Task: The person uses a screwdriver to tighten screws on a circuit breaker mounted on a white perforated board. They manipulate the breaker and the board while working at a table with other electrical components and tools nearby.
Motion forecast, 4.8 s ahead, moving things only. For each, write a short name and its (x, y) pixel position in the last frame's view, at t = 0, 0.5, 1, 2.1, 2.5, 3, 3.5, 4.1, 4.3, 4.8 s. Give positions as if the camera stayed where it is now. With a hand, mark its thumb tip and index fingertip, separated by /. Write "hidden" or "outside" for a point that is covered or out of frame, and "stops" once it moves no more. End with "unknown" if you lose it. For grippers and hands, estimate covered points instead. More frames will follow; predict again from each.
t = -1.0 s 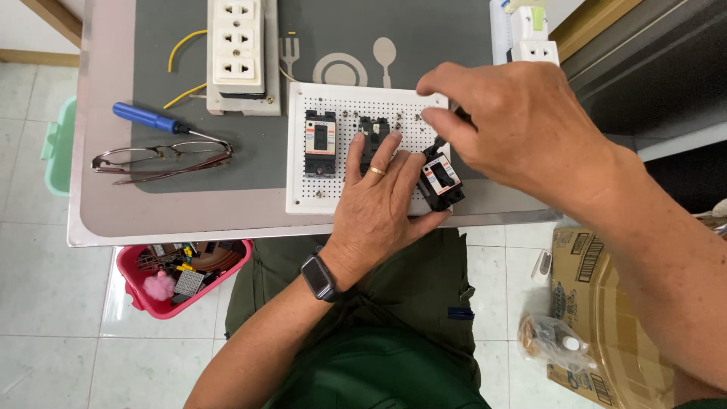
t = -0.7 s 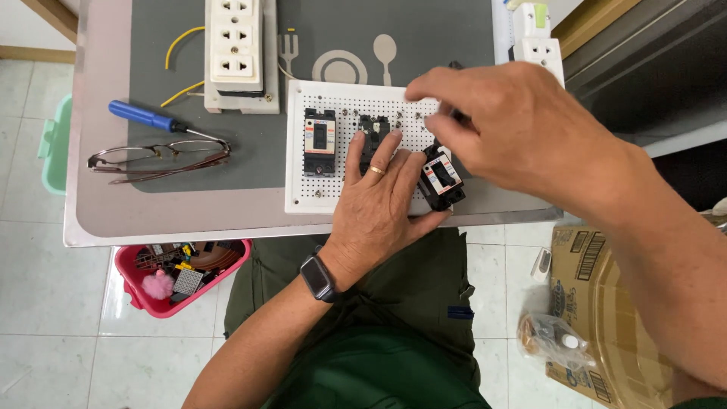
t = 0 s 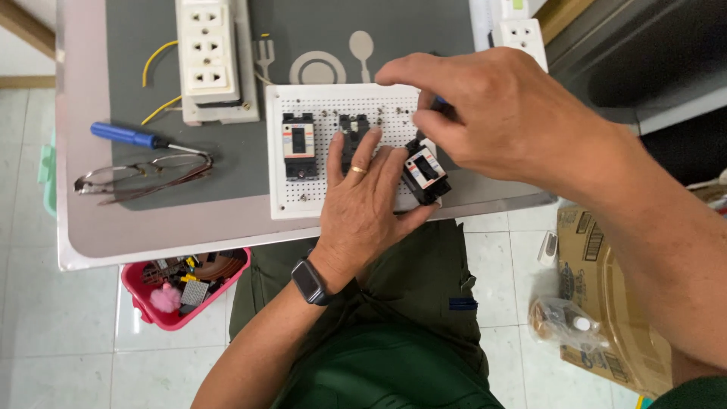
right hand: (425, 104)/(392, 75) (428, 104)/(396, 59) (425, 104)/(400, 79) (423, 112)/(388, 79) (427, 99)/(395, 80) (437, 100)/(388, 69) (421, 99)/(399, 78) (438, 108)/(403, 74) (436, 108)/(396, 60) (447, 117)/(395, 79)

